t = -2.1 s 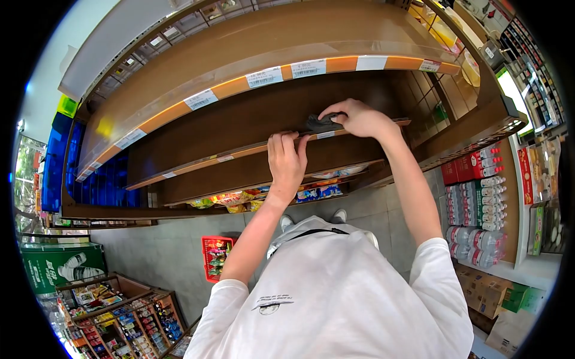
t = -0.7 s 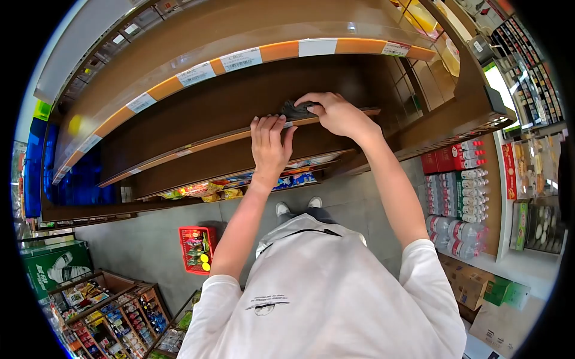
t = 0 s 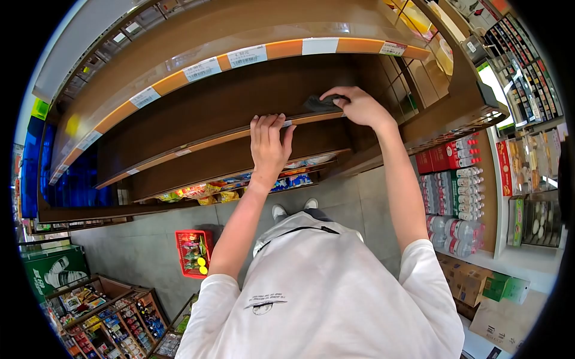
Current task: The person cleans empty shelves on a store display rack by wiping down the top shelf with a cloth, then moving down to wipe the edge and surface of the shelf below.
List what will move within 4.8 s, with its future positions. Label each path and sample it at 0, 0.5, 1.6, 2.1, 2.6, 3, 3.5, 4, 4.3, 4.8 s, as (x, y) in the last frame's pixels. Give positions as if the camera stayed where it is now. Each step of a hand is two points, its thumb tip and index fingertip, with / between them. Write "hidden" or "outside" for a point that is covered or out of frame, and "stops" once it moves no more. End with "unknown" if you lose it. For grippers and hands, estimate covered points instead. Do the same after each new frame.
dark gray cleaning cloth: (323, 104) (341, 100) (354, 158) (368, 152) (367, 132) (365, 123) (357, 123) (345, 126) stops
left hand: (291, 127)/(283, 116) (291, 127)/(283, 116) (307, 128)/(303, 108) (338, 116)/(339, 106) (337, 114)/(340, 114) (337, 113)/(339, 112) (335, 112)/(338, 112) (336, 113)/(338, 110) (328, 112)/(333, 106) (290, 123)/(290, 118)
right hand: (336, 102)/(324, 98) (350, 96)/(340, 94) (365, 153)/(361, 139) (365, 151)/(382, 146) (366, 135)/(380, 127) (363, 126)/(376, 117) (358, 128)/(369, 115) (343, 131)/(353, 119) stops

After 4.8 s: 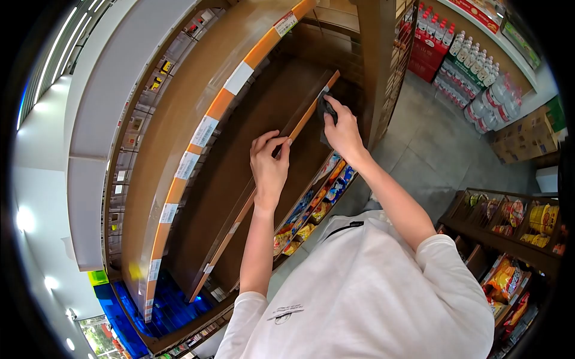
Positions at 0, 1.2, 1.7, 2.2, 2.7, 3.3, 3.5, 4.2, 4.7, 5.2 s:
dark gray cleaning cloth: (326, 109) (313, 133) (314, 137) (313, 138) (306, 147) (303, 152) (301, 154) (286, 171) (285, 177) (280, 177)
left hand: (287, 143)/(285, 139) (286, 142)/(283, 139) (265, 179)/(258, 173) (276, 182)/(270, 173) (265, 181)/(266, 171) (266, 181)/(267, 171) (266, 181)/(267, 170) (266, 185)/(266, 170) (265, 185)/(266, 171) (250, 210)/(245, 204)
right hand: (328, 114)/(326, 96) (313, 139)/(309, 120) (311, 139)/(309, 120) (309, 140)/(309, 120) (303, 147)/(304, 128) (303, 154)/(300, 135) (299, 157)/(298, 137) (284, 176)/(285, 156) (283, 180)/(281, 160) (278, 180)/(279, 160)

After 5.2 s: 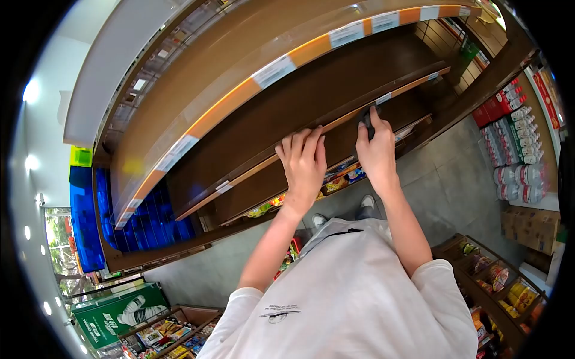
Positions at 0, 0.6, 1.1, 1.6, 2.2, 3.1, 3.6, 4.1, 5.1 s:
dark gray cleaning cloth: (366, 123) (365, 128) (357, 131) (352, 132) (341, 138) (328, 146) (322, 147) stops
left hand: (320, 140)/(321, 130) (304, 143)/(304, 139) (303, 143)/(304, 139) (302, 144)/(303, 139) (301, 144)/(303, 138) (300, 146)/(303, 138) (299, 148)/(300, 138) (279, 160)/(279, 151) (273, 160)/(266, 159)
right hand: (365, 124)/(372, 107) (364, 125)/(374, 107) (355, 130)/(366, 113) (350, 131)/(360, 114) (338, 138)/(348, 120) (323, 151)/(330, 131) (318, 155)/(324, 135) stops

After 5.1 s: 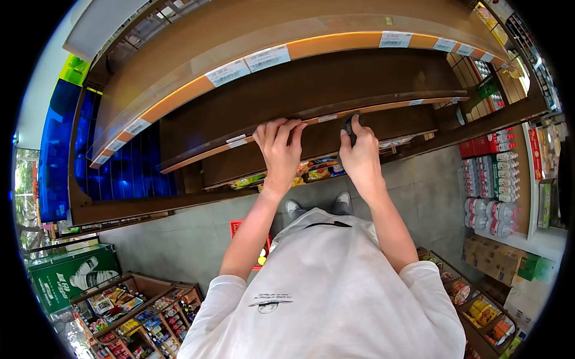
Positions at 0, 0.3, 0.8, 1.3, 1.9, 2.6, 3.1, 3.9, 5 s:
dark gray cleaning cloth: (350, 129) (338, 132) (332, 133) (317, 138) (298, 143) (293, 145) (293, 145) (295, 145) (284, 148)
left hand: (302, 126)/(298, 122) (302, 126)/(299, 124) (302, 126)/(298, 123) (300, 126)/(298, 123) (227, 148)/(233, 140) (229, 150)/(232, 141) (233, 144)/(233, 141) (237, 143)/(237, 140) (242, 135)/(242, 135)
right hand: (346, 133)/(355, 116) (333, 136)/(342, 120) (326, 137)/(336, 121) (311, 141)/(320, 125) (292, 146)/(303, 128) (289, 148)/(296, 131) (289, 148)/(296, 132) (290, 148)/(297, 131) (282, 156)/(282, 134)

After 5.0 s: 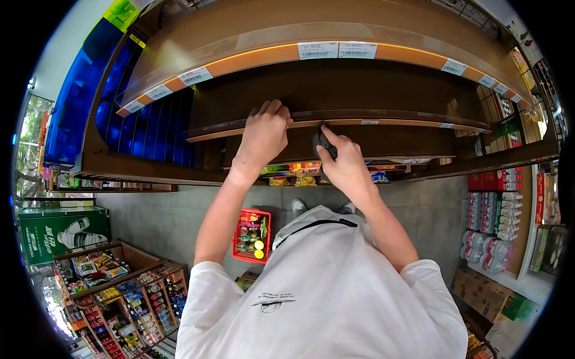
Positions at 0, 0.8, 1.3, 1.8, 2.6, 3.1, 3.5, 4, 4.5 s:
dark gray cleaning cloth: (323, 141) (322, 142) (322, 141) (322, 141) (322, 140) (322, 140) (319, 140) (313, 144) (305, 134)
left hand: (285, 119)/(285, 120) (283, 124)/(284, 122) (283, 125)/(284, 122) (283, 132)/(285, 123) (265, 132)/(264, 128) (275, 132)/(280, 125) (266, 125)/(267, 118) (270, 122)/(269, 114) (267, 126)/(274, 120)
right hand: (321, 148)/(324, 127) (319, 146)/(322, 127) (320, 147)/(322, 126) (320, 148)/(322, 127) (321, 148)/(322, 126) (321, 147)/(322, 126) (317, 148)/(318, 127) (302, 157)/(312, 137) (298, 149)/(305, 104)

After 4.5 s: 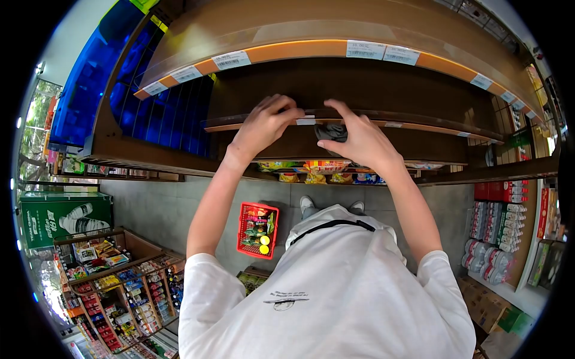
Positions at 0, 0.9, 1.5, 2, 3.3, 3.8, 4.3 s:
dark gray cleaning cloth: (331, 132) (331, 130) (331, 129) (329, 137) (260, 151) (253, 152) (251, 152)
small white price label: (305, 117) (305, 115) (288, 98) (262, 137) (220, 129) stops
left hand: (291, 121)/(299, 115) (291, 122)/(297, 112) (276, 104)/(282, 88) (259, 140)/(261, 132) (220, 131)/(221, 123) stops
right hand: (323, 146)/(332, 102) (324, 140)/(339, 113) (324, 142)/(337, 109) (319, 147)/(334, 103) (260, 163)/(254, 122) (251, 163)/(251, 124) (252, 164)/(251, 126)

